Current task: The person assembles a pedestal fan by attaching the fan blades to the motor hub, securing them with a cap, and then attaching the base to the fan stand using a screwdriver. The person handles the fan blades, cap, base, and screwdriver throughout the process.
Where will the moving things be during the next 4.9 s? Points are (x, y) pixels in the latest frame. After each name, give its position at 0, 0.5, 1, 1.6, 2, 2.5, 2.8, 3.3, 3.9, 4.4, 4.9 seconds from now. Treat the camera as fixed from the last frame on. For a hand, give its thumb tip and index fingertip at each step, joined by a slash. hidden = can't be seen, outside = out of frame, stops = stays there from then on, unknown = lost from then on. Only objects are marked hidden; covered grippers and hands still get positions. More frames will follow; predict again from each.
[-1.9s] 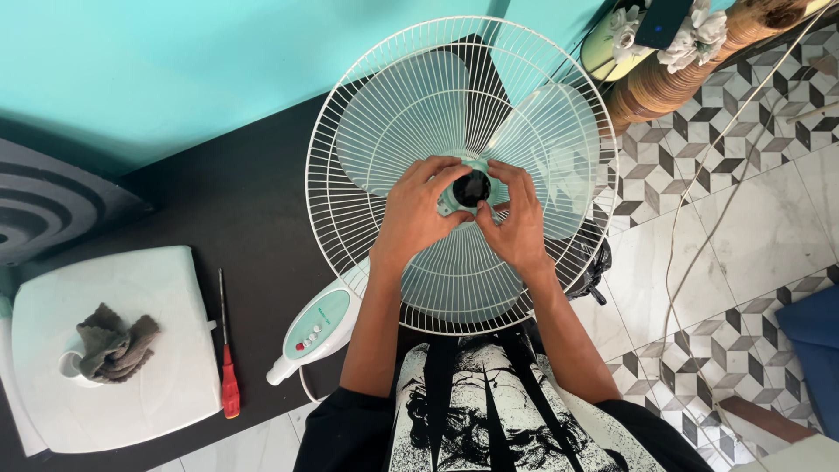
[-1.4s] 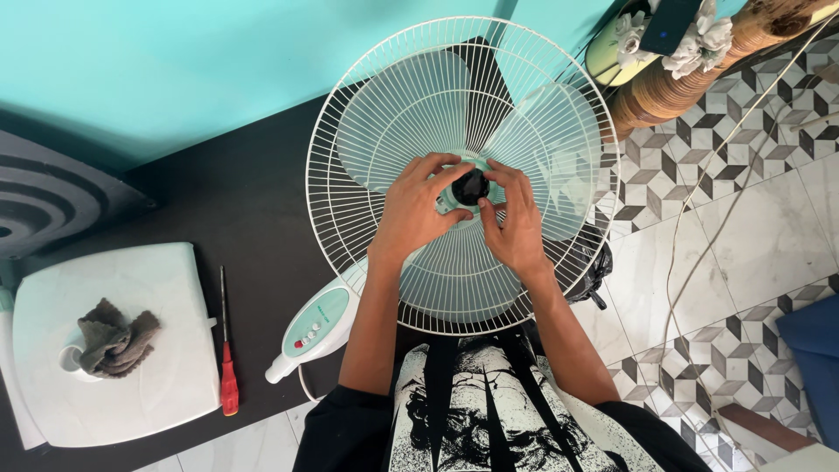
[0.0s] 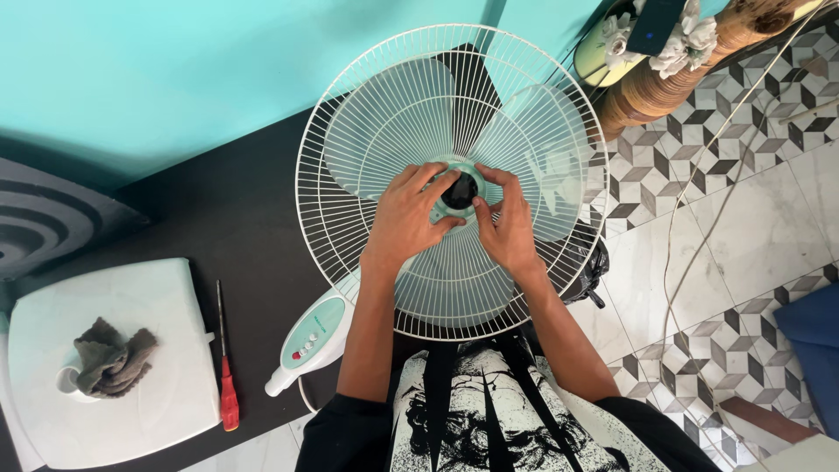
right hand: (476, 197)/(485, 171) (475, 194)/(486, 167) (454, 212)/(481, 169) (460, 206)/(487, 177) (453, 211)/(472, 177) (454, 207)/(466, 176) (458, 207)/(464, 174) (453, 214)/(473, 177) (451, 214)/(465, 172) (455, 216)/(461, 173) (455, 215)/(455, 172)

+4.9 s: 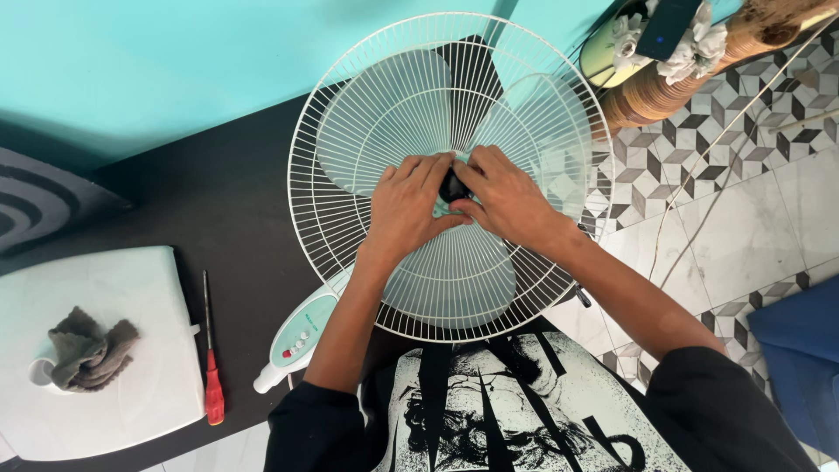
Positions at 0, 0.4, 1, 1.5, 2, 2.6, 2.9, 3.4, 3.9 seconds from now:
left hand: (472, 226)/(449, 156) (470, 229)/(452, 156) (467, 230)/(445, 142) (468, 235)/(451, 150) (458, 231)/(456, 155) (470, 212)/(450, 135) stops
right hand: (454, 211)/(456, 166) (463, 215)/(458, 177) (459, 218)/(463, 171) (463, 221)/(458, 186) (465, 221)/(461, 181) (448, 201)/(454, 161) (447, 201)/(449, 161) (454, 203)/(470, 159) (455, 206)/(466, 171)

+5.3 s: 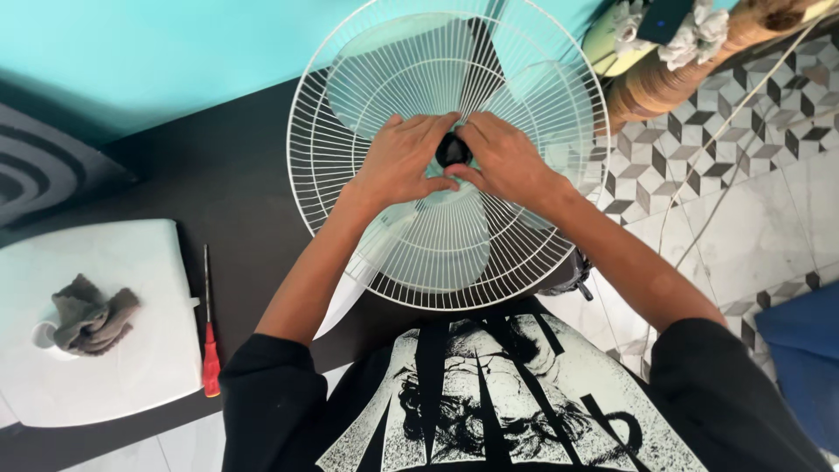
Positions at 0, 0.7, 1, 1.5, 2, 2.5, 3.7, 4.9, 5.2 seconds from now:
black blade cap: (452, 149) (441, 121) (416, 102) (390, 86) (396, 79) (405, 81) hidden (480, 77) (480, 77)
white fan head with grille, blades and neck: (448, 157) (446, 144) (427, 132) (410, 123) (419, 123) (433, 130) (470, 131) stops
gray-brown cloth: (92, 316) (92, 316) (92, 316) (92, 316) (92, 316) (92, 316) (92, 316) (74, 375) outside
left hand: (457, 193)/(454, 114) (448, 164)/(420, 108) (364, 208)/(328, 180) (324, 316)/(260, 308) (312, 300)/(259, 287) (315, 293)/(269, 279) (267, 296)/(223, 295) (147, 359)/(143, 370) (78, 365)/(57, 377)
right hand: (447, 178)/(462, 141) (571, 188)/(570, 163) (554, 174)/(534, 146) (531, 149)/(513, 120) (516, 133)/(499, 123) (518, 91)/(503, 86) (268, 313)/(265, 322) (270, 240)/(254, 260) (290, 249)/(296, 251)

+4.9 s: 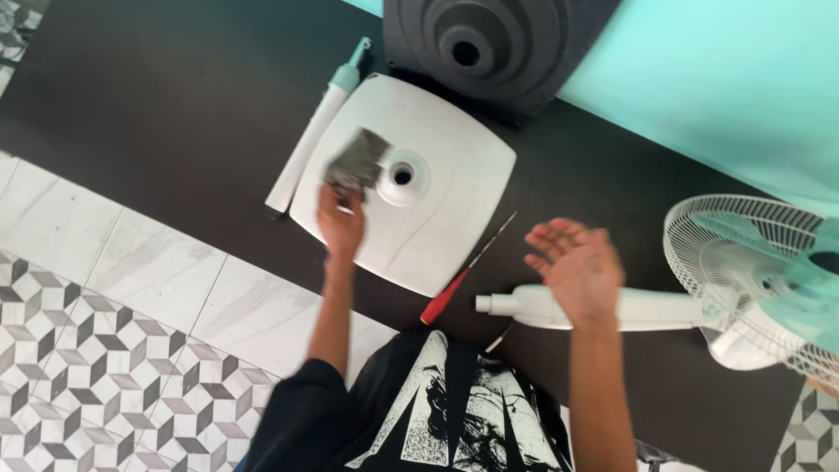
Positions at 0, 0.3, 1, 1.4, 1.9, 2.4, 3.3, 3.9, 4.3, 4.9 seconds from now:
gray-brown cloth: (355, 164) (260, 102) (254, 72) stops
white square fan base: (402, 184) (402, 184) (419, 176) (433, 173) (500, 155) (572, 212) (561, 217) (552, 220) (507, 209) (481, 198)
red-handled screwdriver: (464, 273) (464, 273) (464, 273) (464, 273) (464, 273) (464, 273) (464, 273) (429, 247) (358, 218) (373, 204)
left hand: (355, 191)/(345, 195) (297, 141)/(274, 133) (366, 183)/(328, 167) (366, 181)/(331, 166) (383, 177)/(354, 153) (419, 176)/(438, 148) (473, 236)/(469, 219) (385, 250)/(381, 241) (342, 219)/(334, 215) (352, 201)/(347, 197)
right hand: (603, 229)/(556, 224) (511, 220)/(504, 224) (487, 212)/(490, 214) (496, 228)/(510, 209) (557, 245)/(575, 219) (657, 254)/(671, 228) (656, 300)/(665, 263) (630, 314)/(644, 276) (559, 305)/(587, 267) (524, 301)/(549, 272)

